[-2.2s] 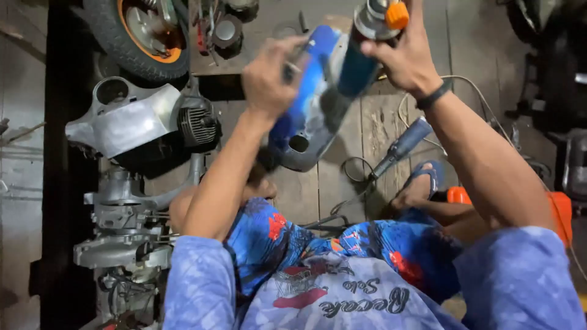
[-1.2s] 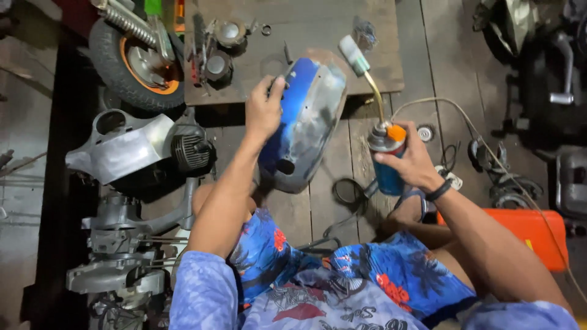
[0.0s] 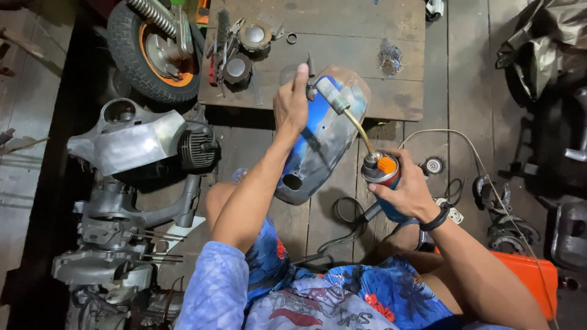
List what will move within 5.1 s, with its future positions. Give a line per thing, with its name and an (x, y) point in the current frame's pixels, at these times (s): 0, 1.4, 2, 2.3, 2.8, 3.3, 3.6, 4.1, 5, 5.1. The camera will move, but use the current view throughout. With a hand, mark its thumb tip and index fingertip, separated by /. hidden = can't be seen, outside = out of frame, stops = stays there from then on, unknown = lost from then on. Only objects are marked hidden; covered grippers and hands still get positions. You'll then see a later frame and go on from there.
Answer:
gas torch on blue canister with orange knob: (380, 174) (378, 172) (376, 171) (371, 172) (369, 172) (368, 171) (368, 171) (367, 172) (359, 144) (360, 146)
small teal lighter: (309, 91) (302, 90) (305, 92) (301, 91) (299, 93) (296, 93) (296, 94) (296, 95) (369, 116) (367, 116)
left hand: (302, 69)/(306, 103) (292, 75)/(306, 101) (297, 74)/(304, 101) (290, 72)/(305, 95) (292, 77)/(304, 95) (285, 80)/(298, 101) (286, 78)/(296, 103) (287, 79)/(295, 104) (356, 142)/(342, 117) (373, 157)/(360, 126)
right hand: (367, 189)/(384, 152) (366, 187)/(383, 149) (363, 187)/(384, 148) (360, 186)/(381, 150) (358, 187)/(380, 151) (359, 187)/(380, 151) (358, 187)/(380, 151) (358, 188)/(378, 151) (344, 158)/(370, 123) (350, 155)/(367, 121)

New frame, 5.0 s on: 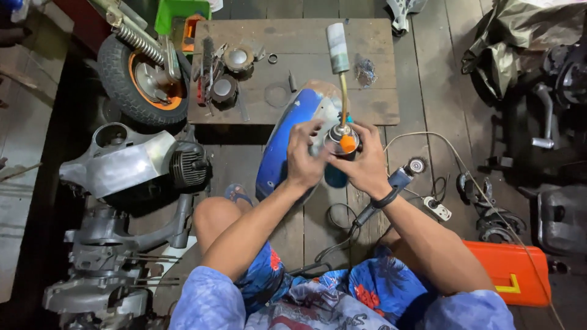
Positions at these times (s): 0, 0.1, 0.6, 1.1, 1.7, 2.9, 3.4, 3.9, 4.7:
gas torch on blue canister with orange knob: (341, 145) (342, 147) (339, 147) (343, 137) (318, 181) (310, 200) stops
small teal lighter: (349, 119) (346, 119) (342, 124) (357, 112) (375, 97) (348, 104) stops
left hand: (337, 143)/(322, 121) (354, 156)/(339, 128) (345, 152)/(344, 133) (342, 159)/(324, 124) (334, 204)/(319, 172) (321, 221)/(311, 186) stops
right hand: (329, 160)/(350, 125) (334, 156)/(347, 124) (325, 158)/(343, 129) (328, 149)/(351, 124) (390, 84)/(369, 87) (352, 83)/(349, 105) stops

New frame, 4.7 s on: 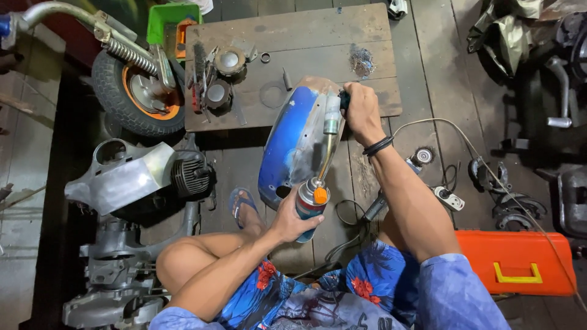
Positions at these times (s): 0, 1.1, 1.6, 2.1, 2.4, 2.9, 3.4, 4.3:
gas torch on blue canister with orange knob: (312, 199) (308, 195) (311, 199) (310, 199) (310, 199) (310, 198) (310, 198) (295, 187)
left hand: (325, 220)/(314, 189) (322, 216)/(310, 185) (324, 219)/(313, 188) (323, 219)/(312, 189) (323, 219)/(312, 188) (323, 219)/(312, 187) (323, 219)/(312, 187) (298, 209)/(299, 179)
right hand: (348, 83)/(342, 103) (356, 80)/(354, 76) (343, 82)/(340, 103) (345, 86)/(340, 105) (347, 81)/(342, 105) (342, 86)/(342, 106) (347, 85)/(341, 105) (354, 97)/(346, 76)

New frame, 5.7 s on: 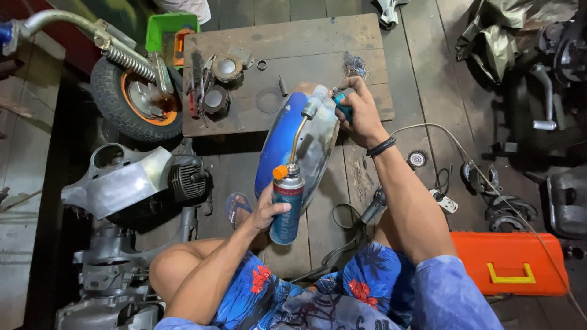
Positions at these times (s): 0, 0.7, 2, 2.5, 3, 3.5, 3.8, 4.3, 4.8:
gas torch on blue canister with orange knob: (288, 186) (273, 166) (318, 148) (402, 155) (399, 151) (397, 151) (397, 150) stops
small teal lighter: (343, 105) (304, 164) (244, 108) stops
left hand: (291, 207)/(295, 178) (285, 186)/(278, 160) (324, 181)/(302, 143) (336, 183)/(333, 163) (345, 174)/(350, 169) (348, 175)/(352, 170) (346, 177)/(351, 171) (341, 180)/(346, 174) (336, 176)/(341, 170)
right hand: (343, 101)/(341, 83) (306, 169)/(310, 166) (303, 163)/(320, 132) (396, 163)/(405, 146) (393, 160)/(401, 144) (392, 161)/(400, 144) (393, 158)/(400, 141) stops

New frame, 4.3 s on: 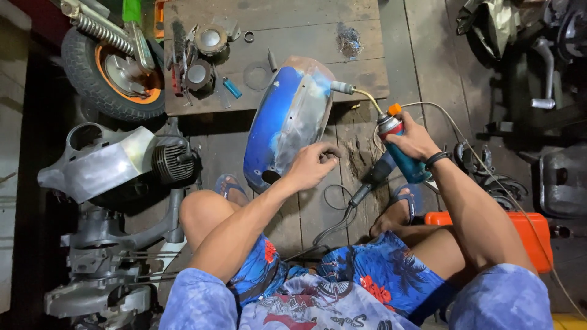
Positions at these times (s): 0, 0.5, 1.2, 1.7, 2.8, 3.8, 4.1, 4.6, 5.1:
left hand: (332, 163)/(338, 156) (327, 158)/(333, 152) (328, 159)/(334, 154) (328, 158)/(334, 154) (331, 158)/(336, 151) (334, 157)/(339, 152) (334, 158)/(338, 153) (332, 158)/(337, 153) (311, 138)/(315, 132)
right hand: (385, 139)/(392, 120) (387, 138)/(395, 120) (392, 139)/(402, 121) stops

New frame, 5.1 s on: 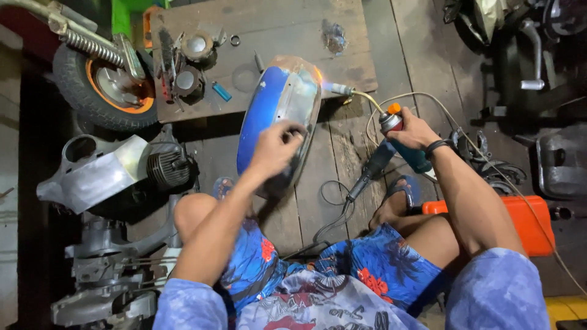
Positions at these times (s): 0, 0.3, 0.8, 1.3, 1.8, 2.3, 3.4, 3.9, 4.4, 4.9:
left hand: (299, 139)/(303, 132) (247, 120)/(253, 114) (238, 117)/(243, 115) (236, 113)/(242, 110) (234, 113)/(240, 112) stops

